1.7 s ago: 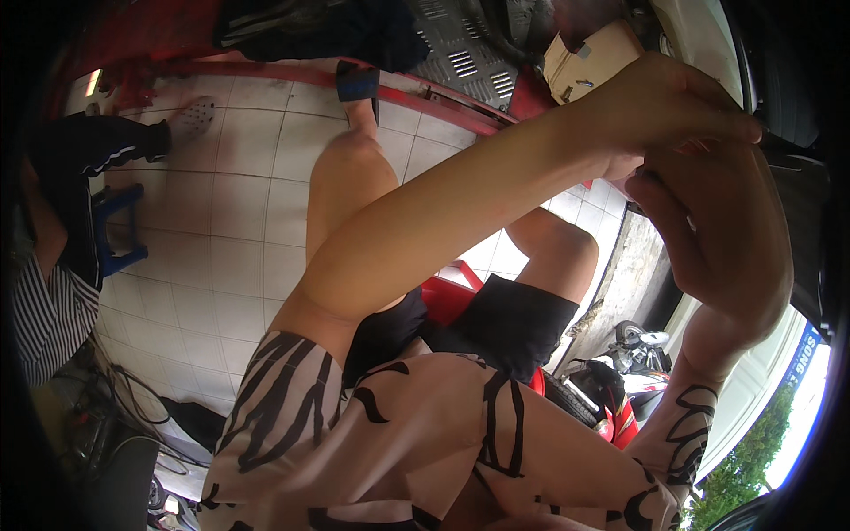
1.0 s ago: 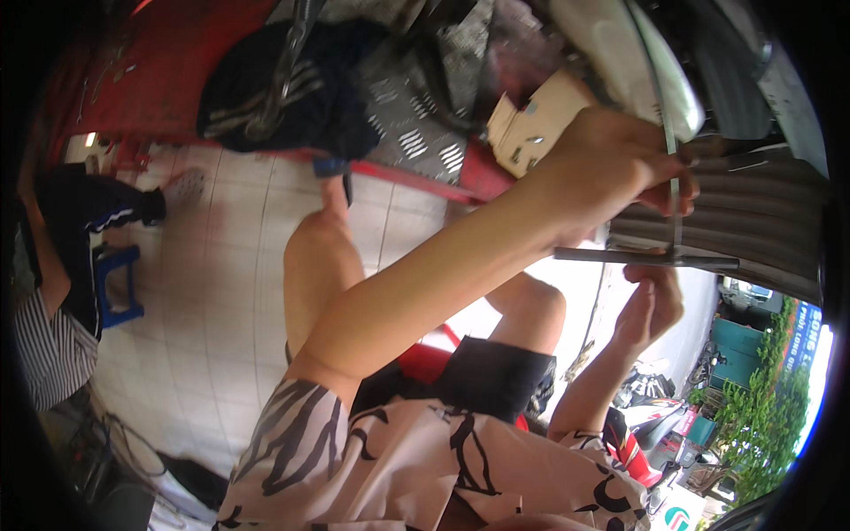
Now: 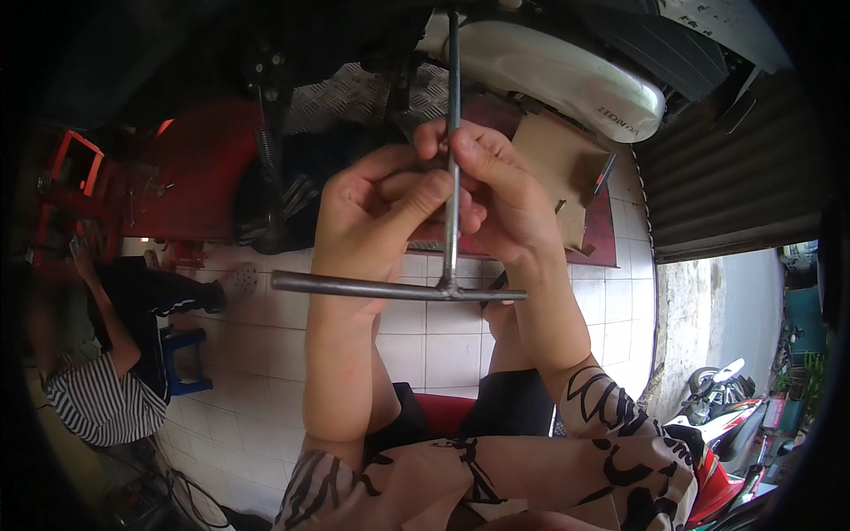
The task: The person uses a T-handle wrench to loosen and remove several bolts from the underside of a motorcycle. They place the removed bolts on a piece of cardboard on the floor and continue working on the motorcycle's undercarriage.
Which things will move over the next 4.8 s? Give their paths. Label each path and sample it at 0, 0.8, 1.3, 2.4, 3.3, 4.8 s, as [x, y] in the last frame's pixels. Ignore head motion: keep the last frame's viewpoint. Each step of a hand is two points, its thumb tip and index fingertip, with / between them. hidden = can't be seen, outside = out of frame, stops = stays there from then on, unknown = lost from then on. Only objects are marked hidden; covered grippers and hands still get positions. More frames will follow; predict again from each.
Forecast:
metal T-handle wrench: [453, 179] [409, 137] [450, 131] [417, 127] [450, 120] [388, 114]
left hand: [445, 179]/[439, 157] [429, 300]/[422, 269] [488, 326]/[463, 259] [478, 272]/[455, 221] [503, 320]/[479, 229] [595, 488]/[563, 452]
right hand: [464, 128]/[416, 155] [411, 144]/[387, 169] [448, 118]/[426, 136] [401, 95]/[392, 114] [430, 68]/[415, 79] [396, 77]/[386, 87]

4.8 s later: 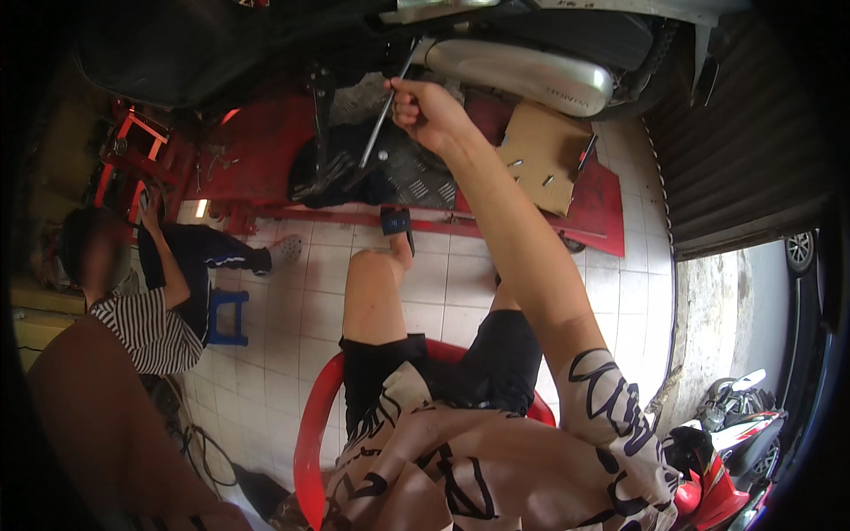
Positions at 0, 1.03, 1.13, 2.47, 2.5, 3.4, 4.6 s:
metal T-handle wrench: [389, 104] [391, 101] [392, 104] [402, 114] [405, 112] [409, 104] [409, 103]
left hand: [483, 303]/[477, 298] outside outside/[693, 524] [368, 157]/[369, 151] [364, 153]/[365, 145] [435, 218]/[407, 163] [432, 216]/[389, 153]
right hand: [392, 82]/[387, 88] [396, 81]/[389, 89] [397, 84]/[390, 92] [398, 98]/[379, 119] [396, 107]/[376, 131] [401, 95]/[393, 112] [406, 85]/[395, 92]

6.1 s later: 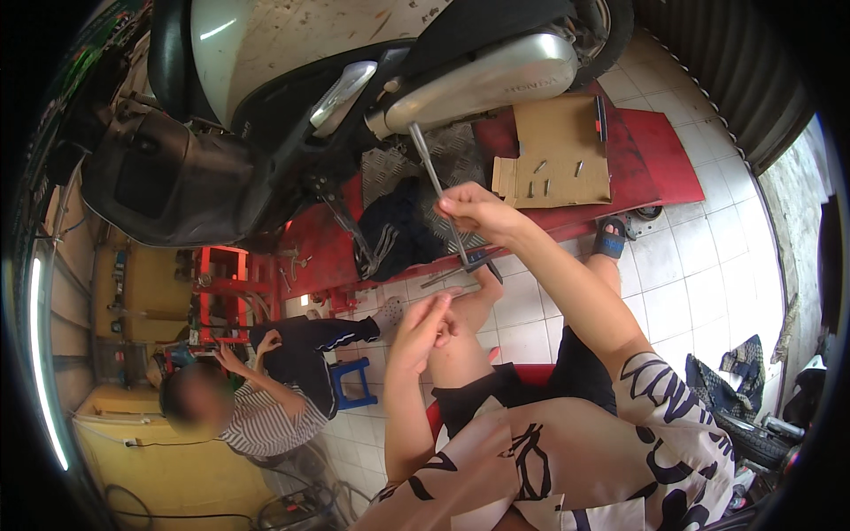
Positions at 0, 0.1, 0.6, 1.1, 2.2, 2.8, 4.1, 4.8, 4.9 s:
metal T-handle wrench: [442, 199] [472, 218] [515, 226] [527, 211] [558, 183] [505, 207] [378, 153] [426, 157] [424, 166]
small steel bolt: hidden hidden hidden [363, 130] [517, 189] stops
left hand: [446, 296]/[458, 294] [412, 266]/[421, 263] [360, 111]/[345, 114] [376, 122]/[361, 121] [525, 215]/[528, 211] [567, 301]/[544, 315] [342, 191]/[386, 188] [468, 234]/[479, 238] [485, 236]/[496, 239]
right hand: [440, 200]/[449, 221] [471, 217]/[482, 235] [516, 221]/[525, 241] [535, 210]/[542, 231] [566, 172]/[566, 200] [516, 206]/[513, 228] [401, 107]/[396, 134] [429, 143]/[429, 163] [423, 146]/[428, 164]

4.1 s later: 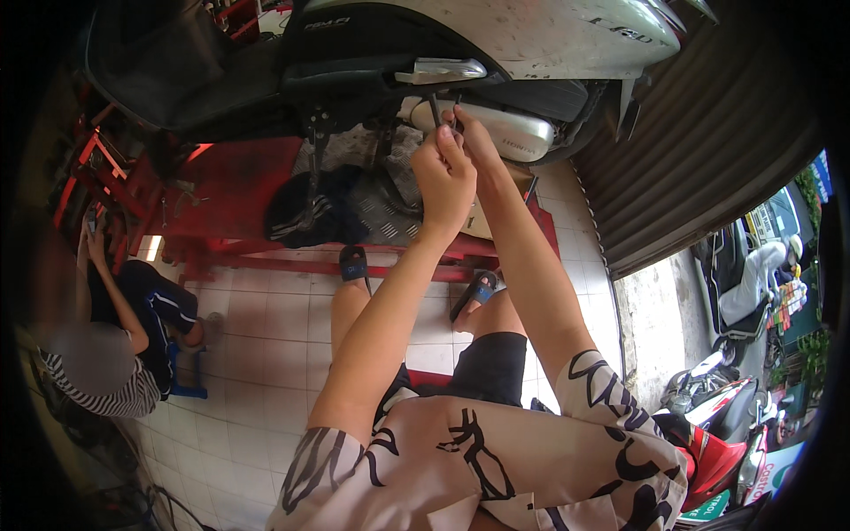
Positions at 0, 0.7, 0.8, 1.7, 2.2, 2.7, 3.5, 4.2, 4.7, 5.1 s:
metal T-handle wrench: [446, 122] [469, 146] [463, 151] [481, 152] [472, 147] [466, 145] [469, 151] [471, 152] [462, 166] [464, 159]
left hand: [447, 123]/[462, 145] [470, 211]/[466, 221] [491, 215]/[486, 224] [486, 219]/[449, 185] [516, 249]/[489, 210] [517, 255]/[501, 212] [486, 241]/[456, 210] [484, 221]/[461, 178] [501, 231]/[496, 210] [508, 247]/[499, 206]
right hand: [457, 107]/[445, 120] [474, 140]/[466, 151] [465, 139]/[459, 153] [486, 135]/[480, 141] [475, 122]/[470, 129] [470, 121]/[462, 124] [473, 128]/[467, 128] [491, 126]/[469, 123] [467, 155]/[462, 166] [467, 140]/[461, 149]

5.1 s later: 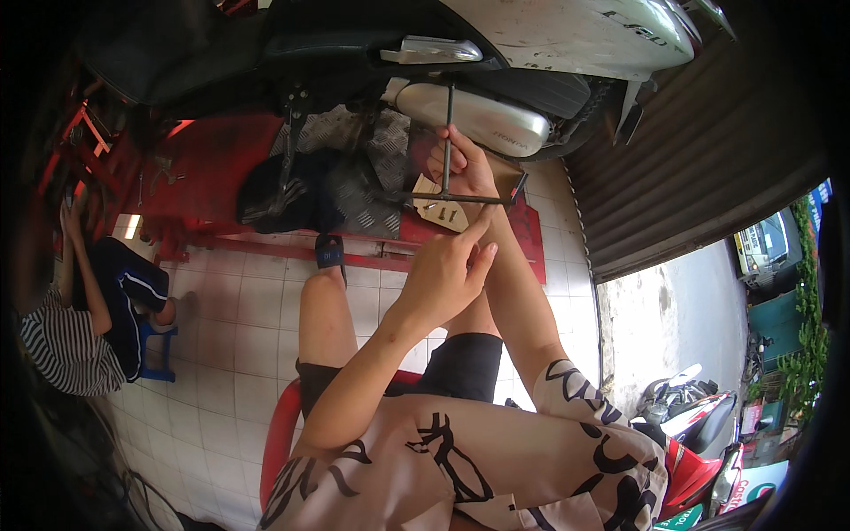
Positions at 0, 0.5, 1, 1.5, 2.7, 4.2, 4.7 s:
metal T-handle wrench: [448, 146] [450, 142] [458, 138] [447, 140] [457, 139] [438, 231] [461, 223]
left hand: [488, 245]/[482, 200] [484, 233]/[446, 180] [469, 246]/[442, 204] [481, 257]/[458, 206] [488, 272]/[483, 222] [441, 96]/[430, 89] [452, 76]/[439, 78]
right hand: [453, 126]/[445, 136] [457, 126]/[444, 133] [468, 116]/[457, 123] [454, 118]/[442, 118] [460, 115]/[448, 118] [441, 226]/[438, 243] [465, 220]/[458, 235]

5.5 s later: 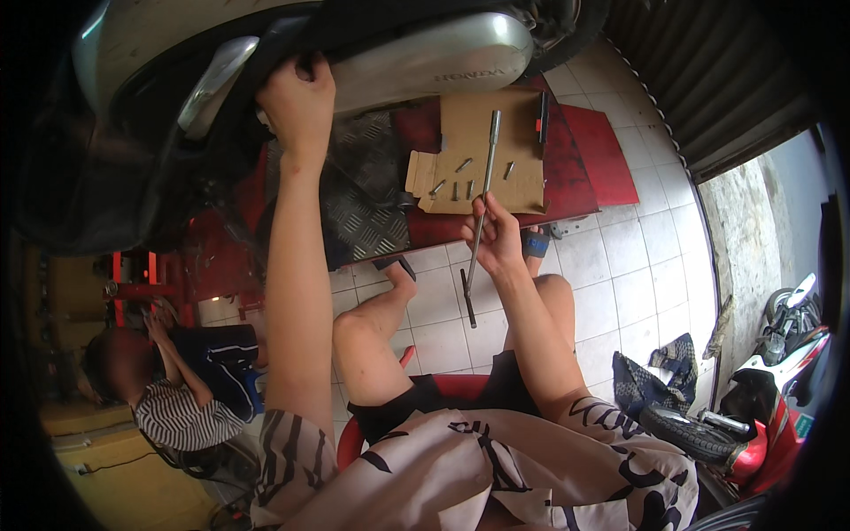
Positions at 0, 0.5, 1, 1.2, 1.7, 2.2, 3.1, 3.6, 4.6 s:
metal T-handle wrench: [485, 196] [489, 195] [492, 190] [452, 182] [406, 148] [373, 127] [397, 148] [403, 149] [409, 150]
small steel bolt: hidden [418, 154] [465, 194] stops
left hand: [322, 50]/[312, 66] [422, 162]/[416, 166] [490, 291]/[473, 286] [491, 303]/[464, 293] [462, 291]/[418, 272] [387, 242]/[351, 261] [379, 351]/[338, 273] [447, 308]/[413, 238] [472, 319]/[408, 243]
right hand: [490, 191]/[483, 212] [496, 185]/[489, 207] [501, 182]/[489, 205] [467, 180]/[454, 207] [411, 107]/[398, 134] [409, 111]/[388, 131] [401, 171]/[391, 206] [403, 152]/[397, 188] [408, 142]/[391, 170]

